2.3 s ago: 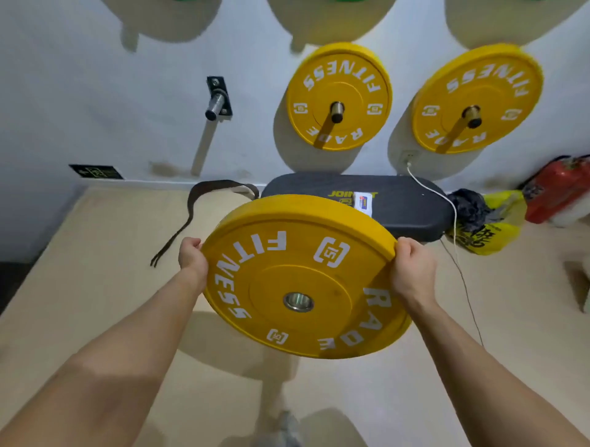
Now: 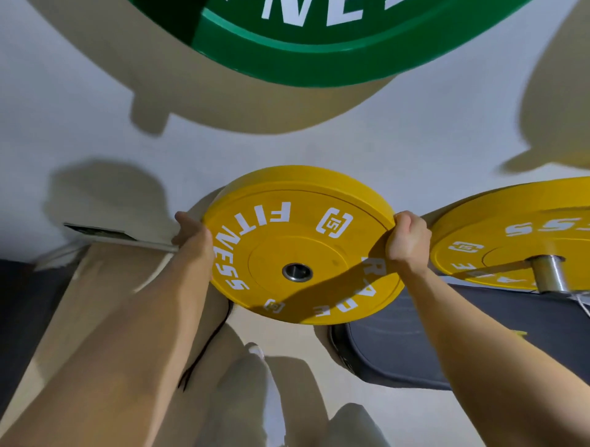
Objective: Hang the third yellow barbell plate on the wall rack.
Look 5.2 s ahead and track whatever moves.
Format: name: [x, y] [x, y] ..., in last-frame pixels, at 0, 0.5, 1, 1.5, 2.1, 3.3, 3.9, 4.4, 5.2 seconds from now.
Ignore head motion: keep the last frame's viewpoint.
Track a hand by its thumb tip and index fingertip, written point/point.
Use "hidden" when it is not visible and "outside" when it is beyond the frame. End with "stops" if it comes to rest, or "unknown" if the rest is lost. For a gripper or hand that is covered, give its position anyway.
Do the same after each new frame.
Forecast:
yellow barbell plate: [299, 258] [304, 247] [308, 215] [309, 217] [305, 226] [307, 220] [308, 219] [308, 218] [307, 223]
left hand: [176, 214]/[190, 228] [216, 215]/[222, 216] [214, 174]/[231, 176] [213, 178]/[228, 178] [243, 228]/[218, 220] [257, 233]/[211, 209] [256, 229]/[217, 210] [282, 236]/[269, 232] [274, 229]/[265, 234]
right hand: [406, 214]/[390, 226] [399, 245]/[390, 247] [414, 222]/[409, 224] [407, 228]/[405, 222] [323, 191]/[333, 164] [371, 239]/[406, 217] [361, 239]/[412, 216] [341, 240]/[386, 254] [343, 236]/[400, 242]

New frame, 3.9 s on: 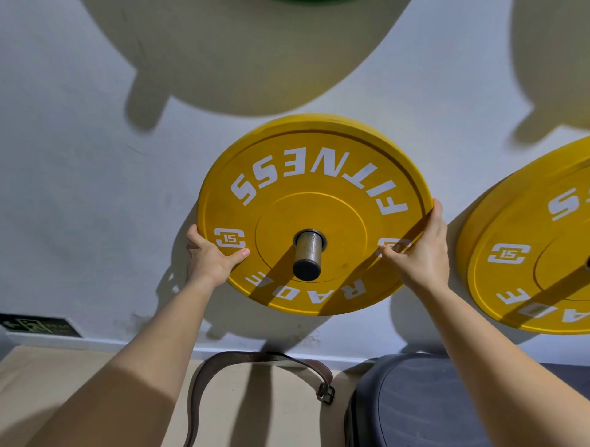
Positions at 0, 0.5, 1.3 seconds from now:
left hand: [247, 250]/[200, 226] [282, 239]/[261, 260] [271, 238]/[257, 255]
right hand: [380, 244]/[436, 197] [356, 240]/[413, 271] [358, 239]/[429, 241]

